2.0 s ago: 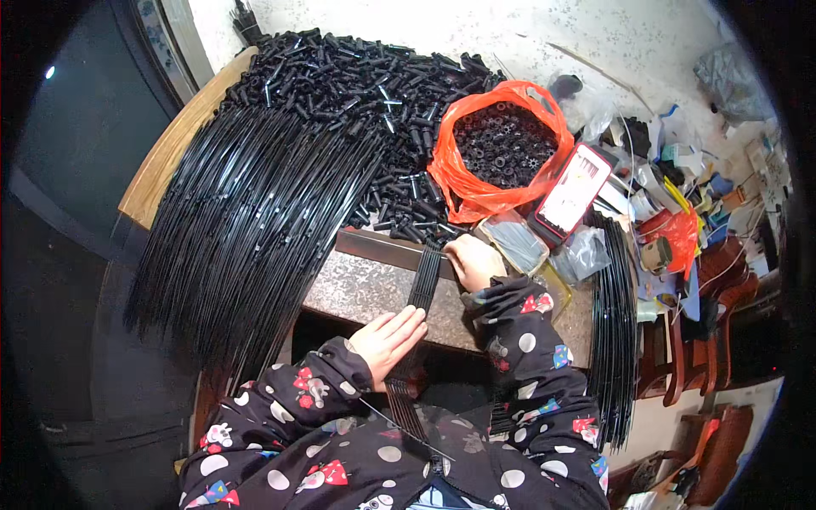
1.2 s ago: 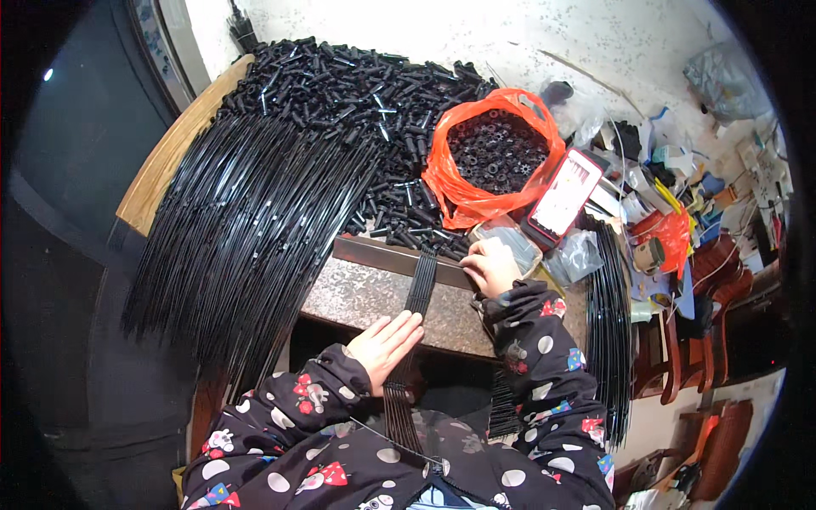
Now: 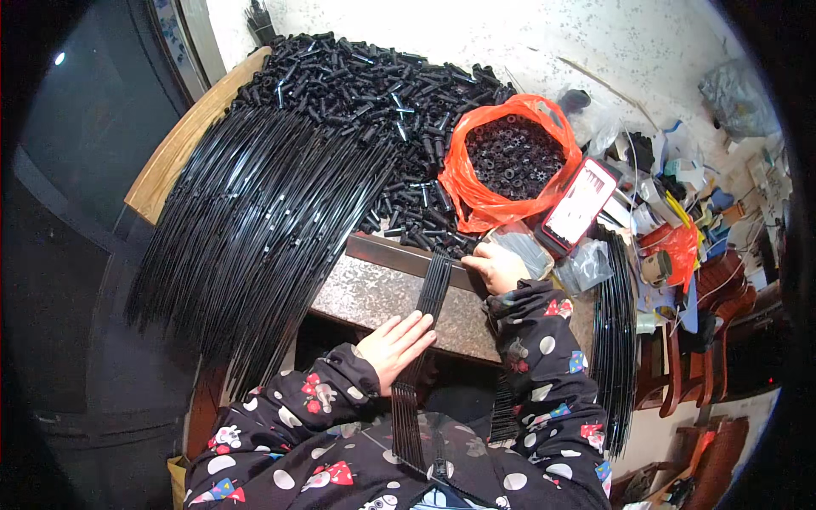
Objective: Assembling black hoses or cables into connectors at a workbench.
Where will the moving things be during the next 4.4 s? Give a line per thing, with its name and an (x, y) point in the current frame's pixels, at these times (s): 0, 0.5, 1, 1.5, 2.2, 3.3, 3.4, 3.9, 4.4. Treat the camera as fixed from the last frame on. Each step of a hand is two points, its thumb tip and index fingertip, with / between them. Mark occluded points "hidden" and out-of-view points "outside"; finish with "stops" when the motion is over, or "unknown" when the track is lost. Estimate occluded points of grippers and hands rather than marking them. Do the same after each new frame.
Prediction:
right hand: (482, 271)/(466, 261) (479, 265)/(464, 257) (460, 258)/(462, 238) (519, 263)/(525, 257) (568, 256)/(579, 242) (555, 243)/(563, 229) (555, 244)/(562, 228) (560, 253)/(572, 244) (561, 249)/(570, 239)

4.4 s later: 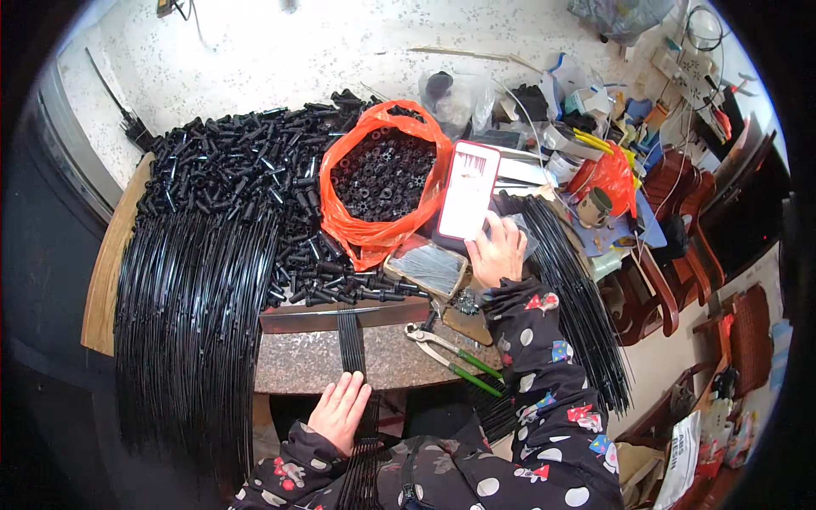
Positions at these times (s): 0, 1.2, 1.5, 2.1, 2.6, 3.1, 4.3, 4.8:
right hand: (469, 243)/(475, 229) (468, 237)/(469, 219) (458, 235)/(456, 217) (471, 238)/(474, 222) (475, 234)/(476, 219) (462, 233)/(461, 214) (469, 235)/(469, 220) (457, 231)/(456, 212)

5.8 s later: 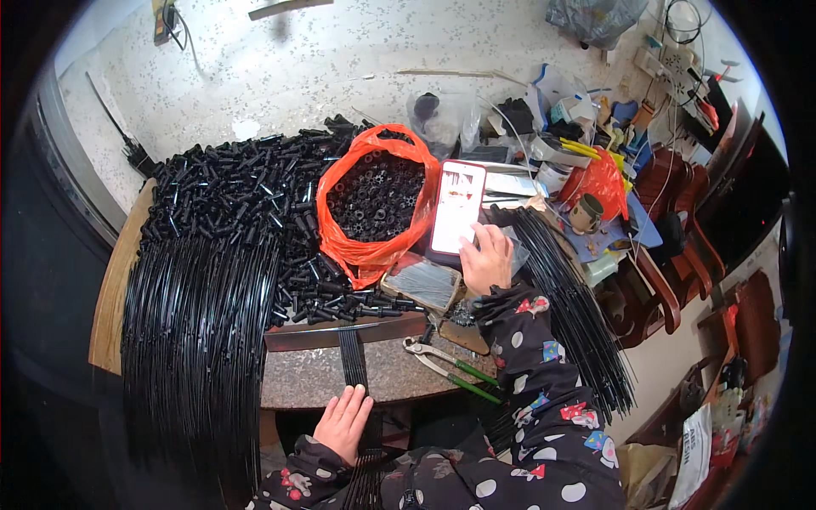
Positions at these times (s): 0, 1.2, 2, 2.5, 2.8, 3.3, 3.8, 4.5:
right hand: (465, 252)/(465, 238) (468, 255)/(464, 240) (450, 245)/(444, 227) (461, 258)/(452, 242) (458, 260)/(450, 246) (452, 241)/(445, 225) (484, 239)/(483, 219) (431, 283)/(436, 279)

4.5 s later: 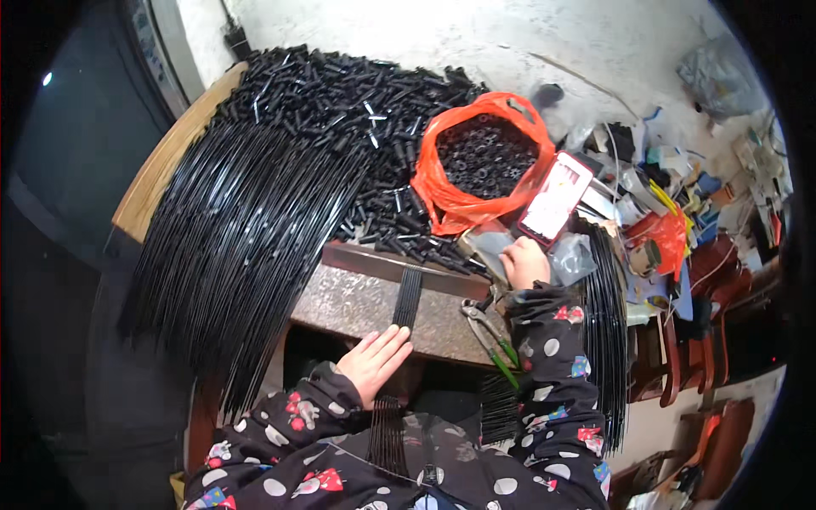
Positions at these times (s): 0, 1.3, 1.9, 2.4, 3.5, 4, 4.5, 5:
bundle of black umbrella ribs: (391, 380) hidden hidden (390, 379) (408, 371) (425, 446) (340, 342) (467, 382)
right hand: (502, 258)/(507, 255) (454, 280)/(447, 271) (453, 278)/(447, 270) (452, 276)/(442, 269) (424, 382)/(397, 330) outside (453, 337)/(416, 341) (468, 369)/(448, 358)

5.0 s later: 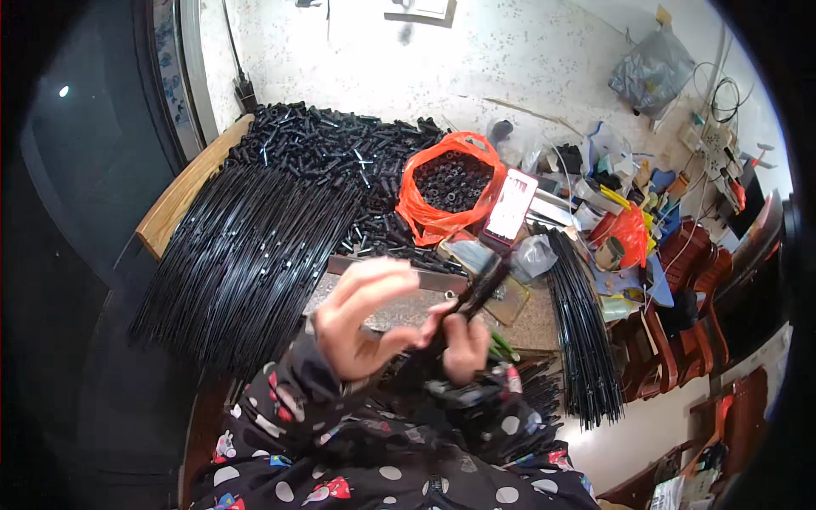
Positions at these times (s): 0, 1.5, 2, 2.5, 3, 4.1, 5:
bundle of black umbrella ribs: (453, 325) (405, 404) (402, 413) (403, 420) (395, 432) stops
thin metal wire: hidden (429, 340) (425, 341) (424, 340) (416, 346) stops
black plastic tubular connector: hidden hidden hidden hidden (358, 299) (395, 346) (395, 346)
black plastic tubular connector: hidden hidden hidden (351, 284) (337, 303) (356, 342) (355, 343)
left hand: (420, 334)/(409, 276) (345, 198)/(343, 191) (350, 242)/(350, 237) (371, 293)/(377, 295) (365, 309)/(369, 305) (386, 358)/(390, 347) (386, 357)/(392, 343)
right hand: (451, 312)/(435, 308) (428, 340)/(420, 337) (424, 344)/(421, 342) (425, 346)/(424, 341) (415, 351)/(412, 347) (407, 360)/(416, 349) (407, 359)/(417, 348)

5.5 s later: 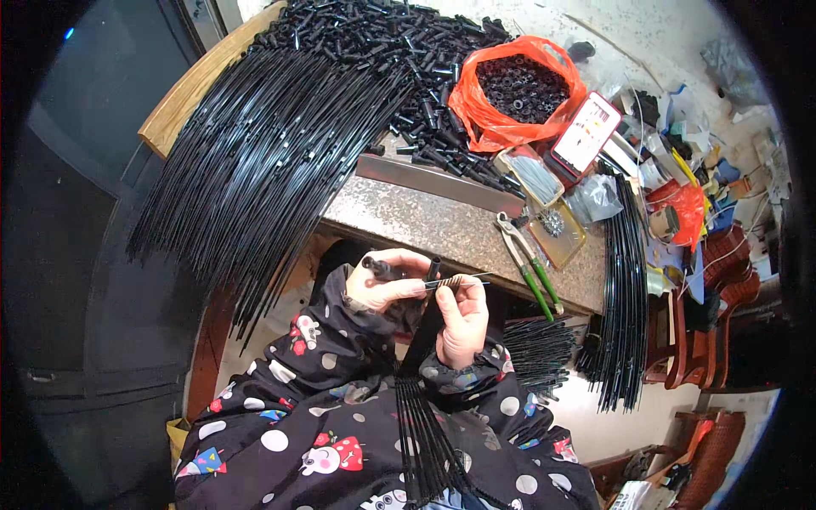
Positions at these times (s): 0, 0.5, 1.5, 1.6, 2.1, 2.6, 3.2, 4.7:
thin metal wire: (453, 280) (446, 282) (432, 286) (430, 292) (432, 279) (428, 289) (427, 293) (440, 293)
black plastic tubular connector: (433, 272) (426, 275) (429, 279) (425, 283) (426, 271) (422, 279) (421, 284) (428, 286)
black plastic tubular connector: (377, 268) (382, 269) (378, 270) (373, 272) (383, 278) (371, 273) (368, 277) (404, 224)
left hand: (420, 286)/(429, 265) (423, 293)/(426, 276) (413, 291)/(421, 283) (415, 296)/(423, 288) (419, 286)/(425, 275) (411, 293)/(420, 283) (407, 296)/(416, 286) (440, 224)/(475, 251)
right hand: (439, 291)/(454, 277) (436, 293)/(439, 286) (436, 298)/(411, 288) (434, 305)/(409, 288) (432, 289)/(423, 288) (431, 299)/(409, 293) (428, 299)/(408, 292) (428, 305)/(425, 306)

